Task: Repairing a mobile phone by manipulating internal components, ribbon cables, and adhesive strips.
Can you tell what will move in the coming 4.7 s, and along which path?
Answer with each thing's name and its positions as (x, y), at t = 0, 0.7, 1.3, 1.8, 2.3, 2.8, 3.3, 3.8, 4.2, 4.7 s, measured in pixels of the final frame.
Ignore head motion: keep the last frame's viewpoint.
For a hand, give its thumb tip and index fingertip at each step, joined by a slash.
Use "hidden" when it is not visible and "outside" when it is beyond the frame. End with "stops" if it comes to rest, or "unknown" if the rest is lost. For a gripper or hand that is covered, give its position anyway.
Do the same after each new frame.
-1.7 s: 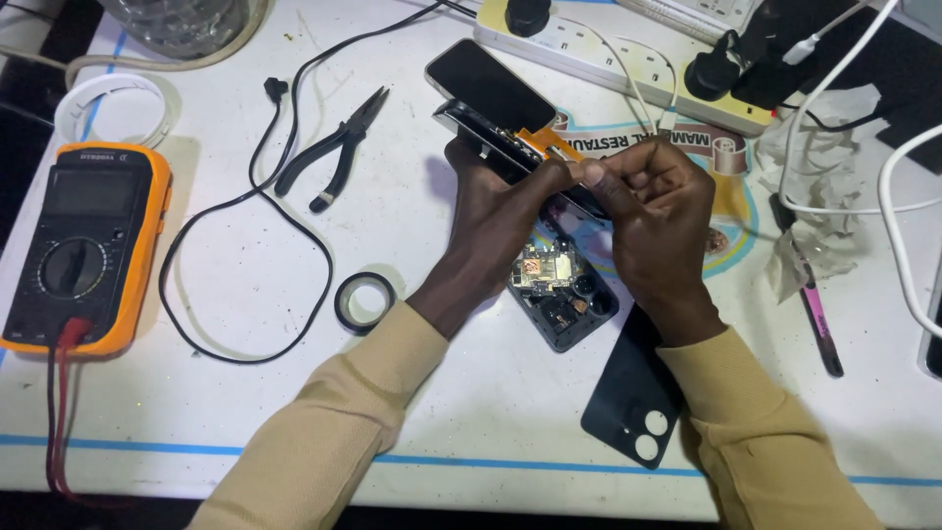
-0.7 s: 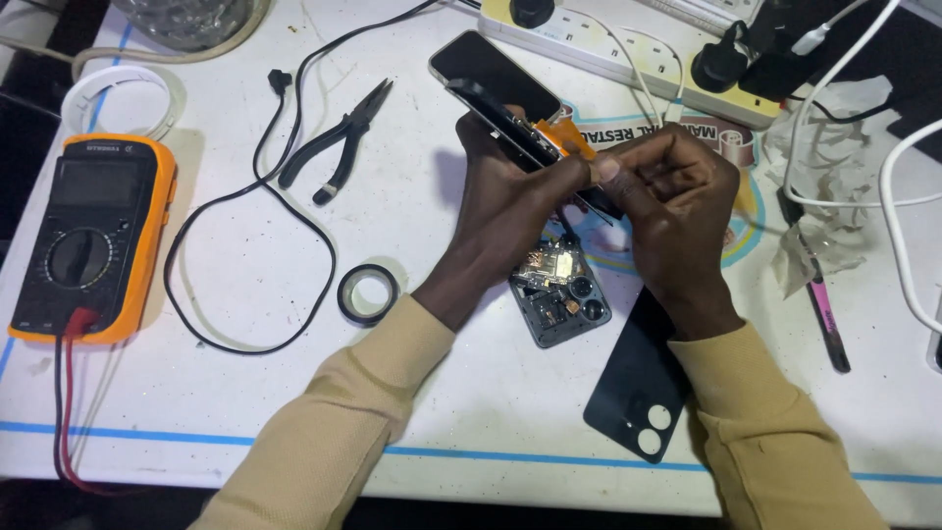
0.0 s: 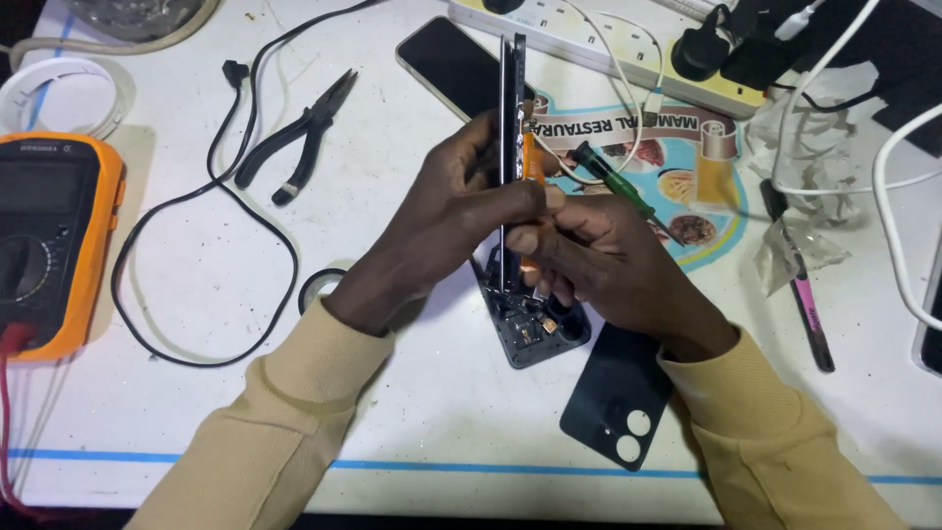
phone display assembly with battery and orange tabs: (517, 162) (505, 254) (529, 231) (525, 291) (528, 289) (501, 206) (480, 172) (464, 168) (475, 197) (513, 237)
left hand: (548, 196)/(552, 149) (532, 294)/(550, 180) (546, 254)/(561, 202) (527, 328)/(582, 238) (524, 335)/(586, 231) (517, 240)/(520, 160) (518, 199)/(486, 123) (484, 245)/(482, 109) (528, 255)/(506, 118) (555, 289)/(549, 173)
right hand: (514, 238)/(529, 271) (521, 326)/(565, 362) (539, 285)/(559, 324) (525, 369)/(562, 429) (521, 370)/(562, 427) (531, 267)/(550, 303) (551, 193)/(554, 190) (517, 214)/(517, 178) (508, 206)/(515, 227) (512, 214)/(541, 258)

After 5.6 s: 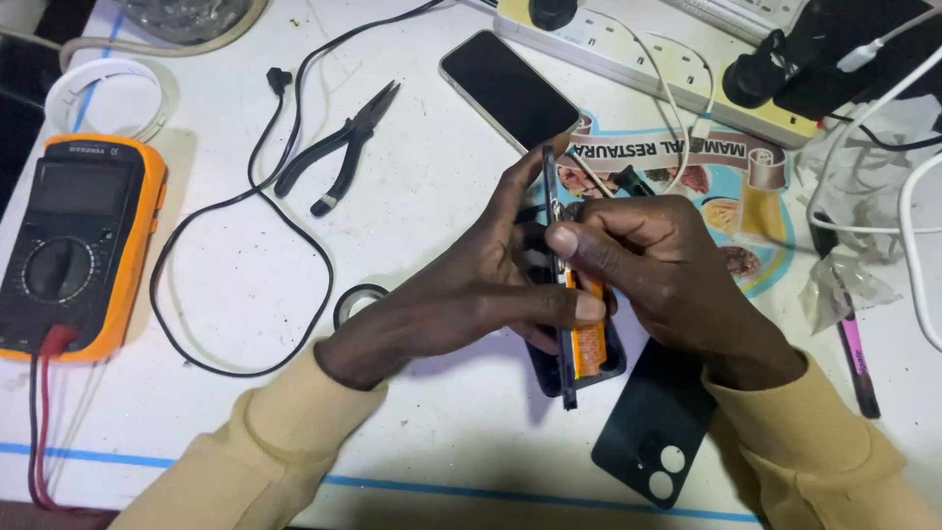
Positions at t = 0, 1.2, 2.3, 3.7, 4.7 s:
phone display assembly with battery and orange tabs: (565, 280) (564, 321) (565, 304) (551, 245) (501, 214)
left hand: (590, 307)/(552, 134) (567, 361)/(585, 180) (582, 348)/(562, 148) (562, 284)/(585, 226) (528, 245)/(489, 192)
right hand: (557, 233)/(602, 287) (559, 288)/(605, 339) (556, 270)/(595, 331) (556, 312)/(591, 381) (549, 246)/(580, 286)

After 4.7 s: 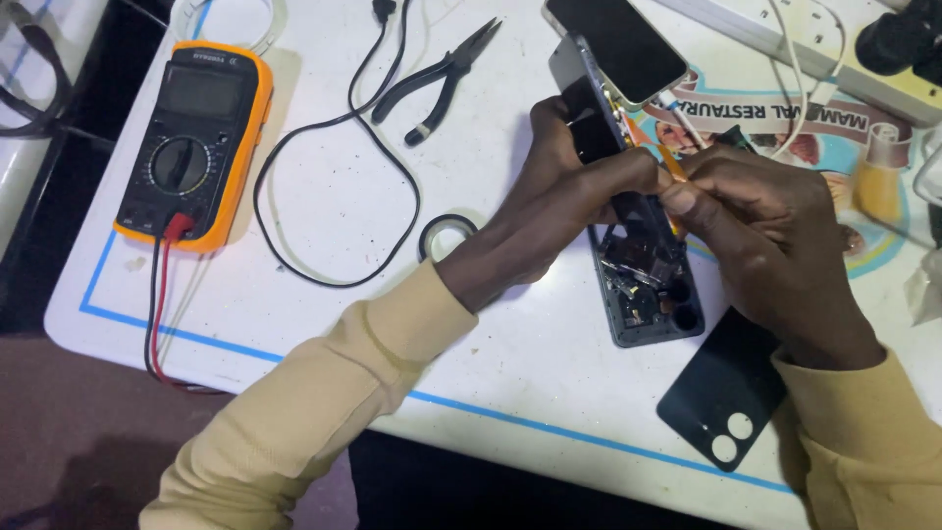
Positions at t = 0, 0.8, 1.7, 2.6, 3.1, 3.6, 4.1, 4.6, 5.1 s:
phone display assembly with battery and orange tabs: (618, 147) (579, 109) (590, 128) (592, 129) (577, 105) (597, 111) (586, 117) (582, 124) (584, 142)
left hand: (661, 170)/(603, 128) (637, 121)/(594, 100) (656, 131)/(600, 153) (654, 145)/(628, 171) (625, 124)/(574, 80) (654, 130)/(618, 97) (644, 127)/(577, 73) (649, 134)/(572, 85) (653, 153)/(597, 111)
right hand: (662, 187)/(685, 233) (662, 127)/(661, 129) (663, 128)/(667, 148) (673, 120)/(691, 150) (635, 146)/(646, 132) (665, 140)/(666, 140) (653, 149)/(651, 139) (661, 146)/(653, 141) (673, 135)/(673, 153)

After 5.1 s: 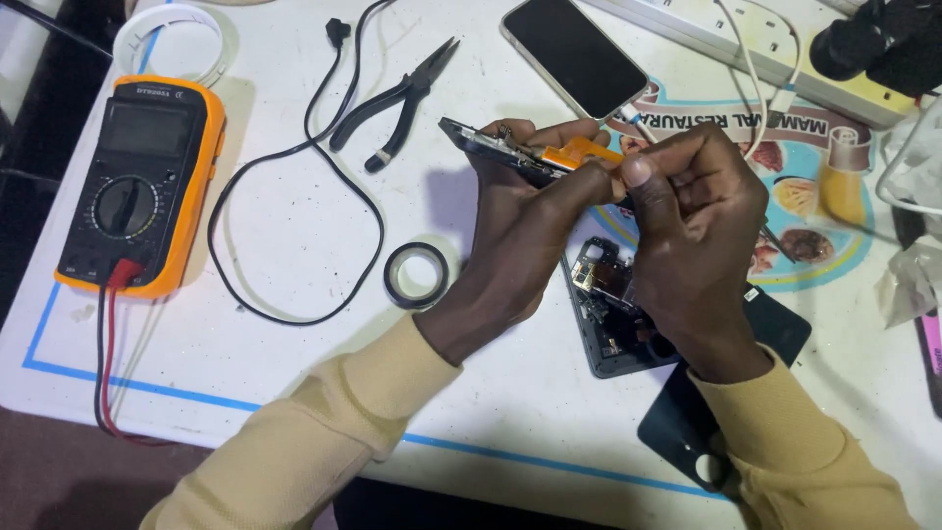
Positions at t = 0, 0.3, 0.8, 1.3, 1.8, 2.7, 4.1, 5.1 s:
phone display assembly with battery and orange tabs: (545, 165) (548, 159) (548, 154) (539, 150) (552, 173) (570, 156) (551, 163) (557, 158)
left hand: (613, 176)/(557, 132) (620, 175)/(540, 130) (613, 161)/(541, 113) (570, 161)/(533, 114) (600, 181)/(540, 141) (640, 170)/(627, 145) (606, 174)/(556, 184) (598, 169)/(616, 164)
right hand: (633, 155)/(635, 173) (633, 151)/(642, 169) (632, 150)/(636, 175) (603, 174)/(602, 161) (638, 161)/(646, 186) (661, 143)/(663, 165) (634, 156)/(649, 188) (644, 150)/(642, 167)

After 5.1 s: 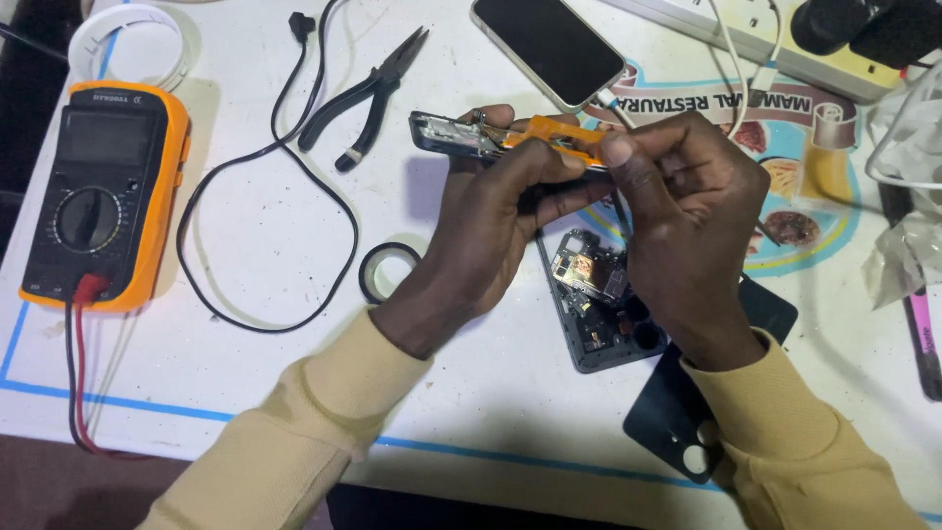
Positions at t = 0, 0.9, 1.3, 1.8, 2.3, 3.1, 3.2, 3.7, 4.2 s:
phone display assembly with battery and orange tabs: (527, 149) (519, 140) (524, 150) (538, 156) (550, 150) (545, 143) (548, 141) (598, 129) (587, 134)
left hand: (569, 158)/(588, 152) (488, 74)/(523, 34) (520, 95)/(598, 129) (592, 149)/(552, 93) (605, 232)/(561, 84) (585, 143)/(580, 82) (586, 125)/(605, 112) (576, 283)/(630, 114) (544, 293)/(628, 140)
right hand: (615, 137)/(615, 155) (538, 194)/(549, 142) (568, 159)/(589, 168) (585, 163)/(615, 186) (577, 182)/(601, 180) (528, 240)/(575, 278) (528, 232)/(556, 285) (567, 178)/(568, 249) (550, 217)/(557, 263)

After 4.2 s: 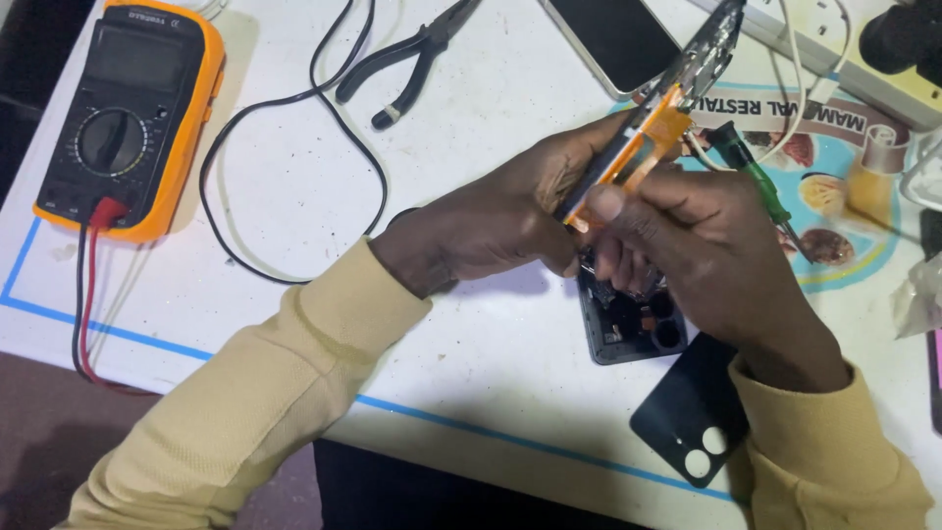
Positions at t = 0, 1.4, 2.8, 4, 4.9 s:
phone display assembly with battery and orange tabs: (649, 118) (671, 104) (693, 110) (715, 138) (730, 141)
left hand: (577, 277)/(686, 131) (613, 243)/(686, 75) (611, 62)/(613, 149) (614, 62)/(609, 145) (618, 68)/(614, 150)
right hand: (597, 200)/(594, 249) (627, 148)/(615, 212) (652, 87)/(608, 162) (634, 113)/(584, 183) (649, 104)/(588, 173)

